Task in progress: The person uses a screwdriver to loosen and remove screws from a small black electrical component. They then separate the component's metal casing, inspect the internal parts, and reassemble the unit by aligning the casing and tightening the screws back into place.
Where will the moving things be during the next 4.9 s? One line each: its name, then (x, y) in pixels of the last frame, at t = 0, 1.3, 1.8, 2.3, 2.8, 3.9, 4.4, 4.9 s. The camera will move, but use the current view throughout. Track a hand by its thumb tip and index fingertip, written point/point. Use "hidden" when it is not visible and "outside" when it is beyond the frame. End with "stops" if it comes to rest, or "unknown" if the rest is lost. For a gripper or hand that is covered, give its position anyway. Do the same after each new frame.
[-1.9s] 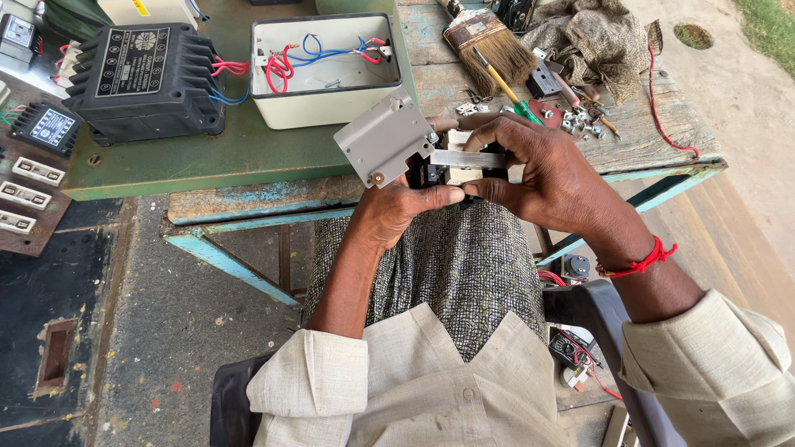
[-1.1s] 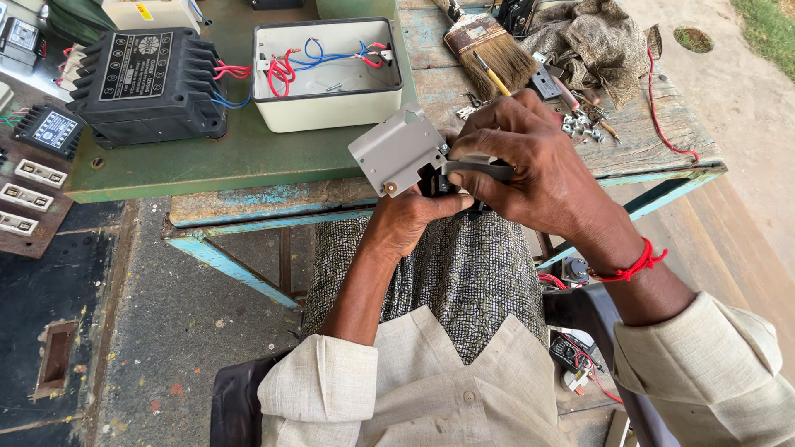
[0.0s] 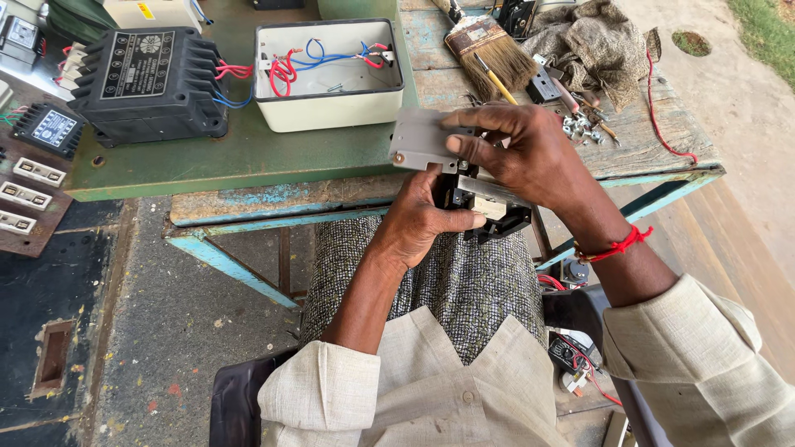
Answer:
black contactor with hinged grey metal plate: (455, 181) (425, 165) (422, 173) (429, 184) (428, 182) (429, 179) (428, 181) (394, 167)
silver metal core bar: (489, 191) (446, 164) (452, 169) (450, 176) (448, 176) (455, 183) (458, 184) (454, 160)
left hand: (479, 223)/(477, 171) (459, 203)/(455, 149) (460, 207)/(453, 149) (460, 214)/(457, 172) (457, 219)/(452, 168) (465, 224)/(458, 166) (460, 226)/(453, 170) (424, 202)/(408, 150)
right hand: (449, 146)/(446, 120) (463, 182)/(464, 156) (470, 189)/(469, 159) (463, 189)/(476, 173) (462, 191)/(474, 174) (468, 204)/(472, 176) (471, 201)/(474, 177) (476, 119)/(479, 124)

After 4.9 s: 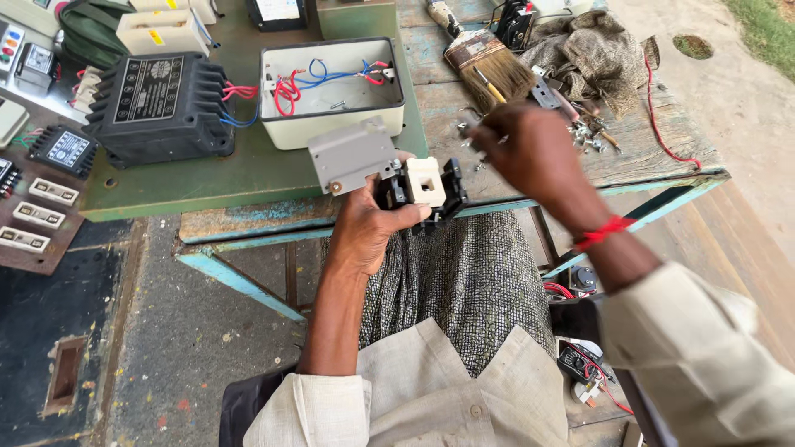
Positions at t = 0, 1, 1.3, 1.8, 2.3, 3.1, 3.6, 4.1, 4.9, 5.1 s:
black contactor with hinged grey metal plate: (395, 181) (415, 175) (417, 178) (414, 178) (414, 178) (407, 182) (405, 184) (370, 187) (387, 187) (387, 190)
silver metal core bar: (453, 175) (448, 139) (448, 139) (448, 139) (448, 139) (448, 139) (448, 139) (439, 134) (417, 169) (415, 177)
left hand: (425, 215)/(409, 165) (445, 207)/(428, 154) (447, 211)/(432, 159) (446, 212)/(427, 158) (443, 211)/(427, 157) (449, 207)/(428, 157) (446, 212)/(427, 163) (409, 213)/(385, 165) (425, 213)/(403, 164) (425, 215)/(407, 171)
right hand: (475, 132)/(479, 137) (522, 127)/(500, 119) (500, 137)/(495, 129) (504, 118)/(493, 123) (497, 127)/(500, 121) (447, 179)/(453, 165) (466, 157)/(460, 158) (436, 155)/(457, 152) (421, 189)/(413, 161) (424, 195)/(412, 166)

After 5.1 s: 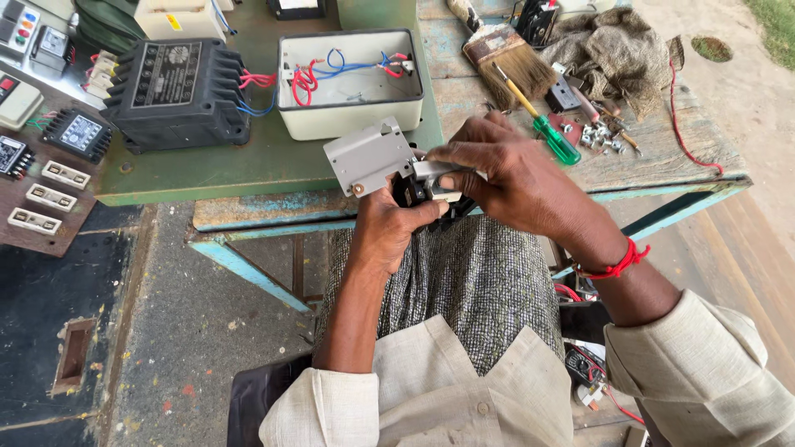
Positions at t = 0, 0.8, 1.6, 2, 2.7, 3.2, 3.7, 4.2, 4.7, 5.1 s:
black contactor with hinged grey metal plate: (407, 180) (414, 190) (426, 167) (429, 176) (427, 177) (428, 177) (431, 180) (425, 175) stops
silver metal core bar: (437, 168) (438, 181) (455, 167) (457, 178) (451, 183) (448, 186) (462, 198) (454, 191) stops
left hand: (444, 207)/(427, 162) (446, 222)/(435, 179) (463, 202)/(447, 148) (463, 209)/(456, 152) (459, 214)/(453, 158) (449, 194)/(445, 160) (442, 196)/(445, 164) (432, 189)/(436, 157) (434, 189)/(436, 157) (437, 192)/(442, 141)
right hand: (445, 186)/(435, 157) (451, 200)/(441, 170) (501, 160)/(480, 171) (487, 168)/(454, 183) (481, 178)/(450, 194) (474, 182)/(444, 196) (475, 186)/(444, 191) (475, 178)/(438, 187) (470, 181)/(435, 194) (471, 181)/(434, 194)

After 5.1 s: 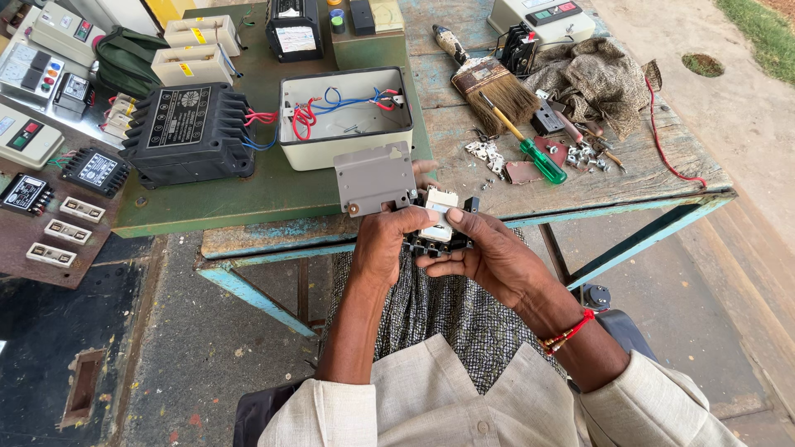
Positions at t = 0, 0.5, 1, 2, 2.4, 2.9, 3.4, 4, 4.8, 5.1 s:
black contactor with hinged grey metal plate: (415, 204) (424, 204) (420, 209) (423, 208) (424, 207) (429, 207) (433, 209) (436, 211) (431, 204) (429, 201)
silver metal core bar: (442, 219) (449, 225) (447, 233) (461, 232) (464, 232) (467, 233) (469, 233) (471, 235) (467, 221) (467, 217)
left hand: (428, 220)/(430, 171) (441, 227)/(424, 183) (437, 239)/(422, 192) (437, 227)/(436, 211) (438, 231)/(433, 201) (451, 232)/(448, 211) (457, 235)/(447, 213) (457, 236)/(445, 212) (450, 214)/(451, 203) (450, 209)/(452, 206)
right hand: (459, 208)/(426, 221) (460, 225)/(456, 201) (458, 240)/(464, 191) (458, 251)/(456, 188) (457, 253)/(454, 193) (453, 253)/(456, 197) (458, 252)/(458, 195) (457, 251)/(460, 199) (448, 257)/(457, 186) (459, 241)/(459, 185)

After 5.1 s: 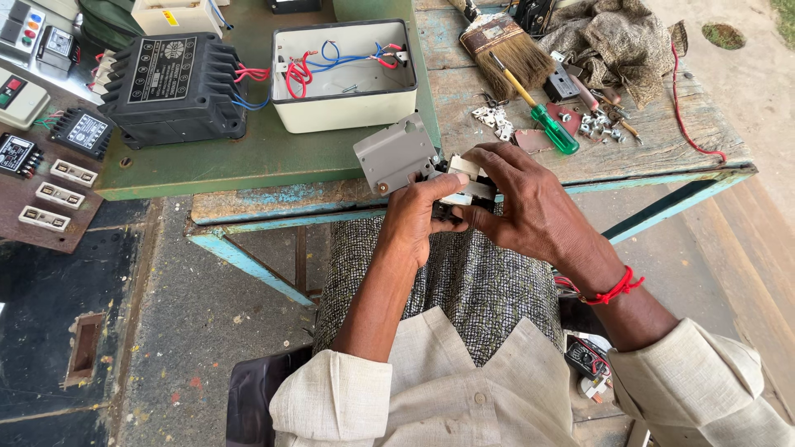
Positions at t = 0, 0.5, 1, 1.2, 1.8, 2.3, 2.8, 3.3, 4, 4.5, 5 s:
black contactor with hinged grey metal plate: (437, 171) (436, 176) (458, 193) (462, 193) (456, 189) (428, 171) (425, 169) (452, 182) (474, 173) (481, 174) (488, 176)
silver metal core bar: (477, 190) (474, 198) (483, 228) (489, 230) (487, 226) (463, 202) (464, 195) (484, 219) (486, 206) (490, 212) (492, 216)
left hand: (459, 181)/(461, 178) (457, 191)/(450, 175) (474, 230)/(464, 159) (479, 231)/(465, 163) (471, 222)/(455, 174) (448, 200)/(438, 150) (440, 187)/(432, 164) (469, 209)/(462, 178) (473, 195)/(457, 166) (476, 204)/(459, 149) (477, 210)/(466, 156)
right hand: (468, 215)/(470, 155) (458, 224)/(470, 163) (483, 219)/(476, 162) (487, 217)/(480, 162) (481, 206)/(473, 162) (473, 213)/(480, 155) (515, 169)/(477, 154) (520, 148)/(520, 123) (499, 177)/(521, 194) (521, 153)/(514, 137) (530, 157)/(521, 122)

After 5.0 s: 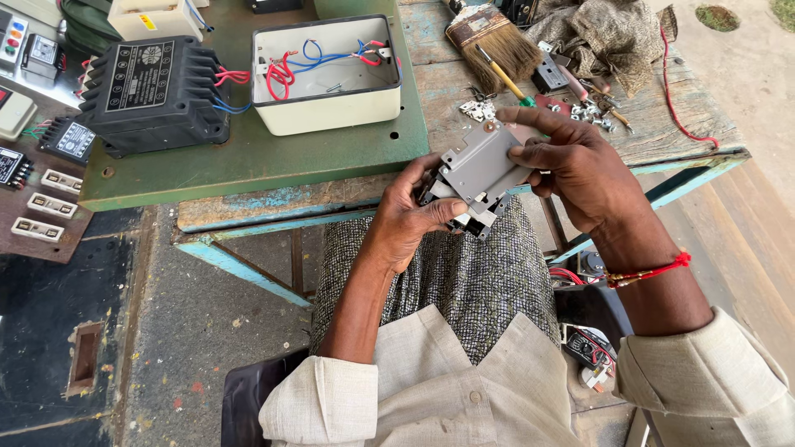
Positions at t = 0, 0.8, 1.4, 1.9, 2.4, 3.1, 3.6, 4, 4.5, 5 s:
black contactor with hinged grey metal plate: (475, 174) (447, 185) (451, 185) (454, 193) (461, 192) (452, 194) (452, 195) (448, 195) (425, 181) (422, 176)
left hand: (464, 208)/(452, 154) (438, 181)/(426, 143) (441, 191)/(433, 147) (438, 206)/(433, 153) (426, 230)/(437, 149) (450, 201)/(430, 159) (450, 201)/(429, 156) (450, 200)/(428, 161) (426, 183)/(403, 152) (428, 180)/(400, 145)
right hand: (516, 153)/(506, 118) (468, 249)/(478, 149) (467, 233)/(480, 149) (470, 246)/(481, 157) (476, 241)/(488, 153) (462, 249)/(477, 160) (462, 250)/(477, 161) (471, 245)/(484, 159) (497, 144)/(494, 133) (493, 140)/(495, 137)

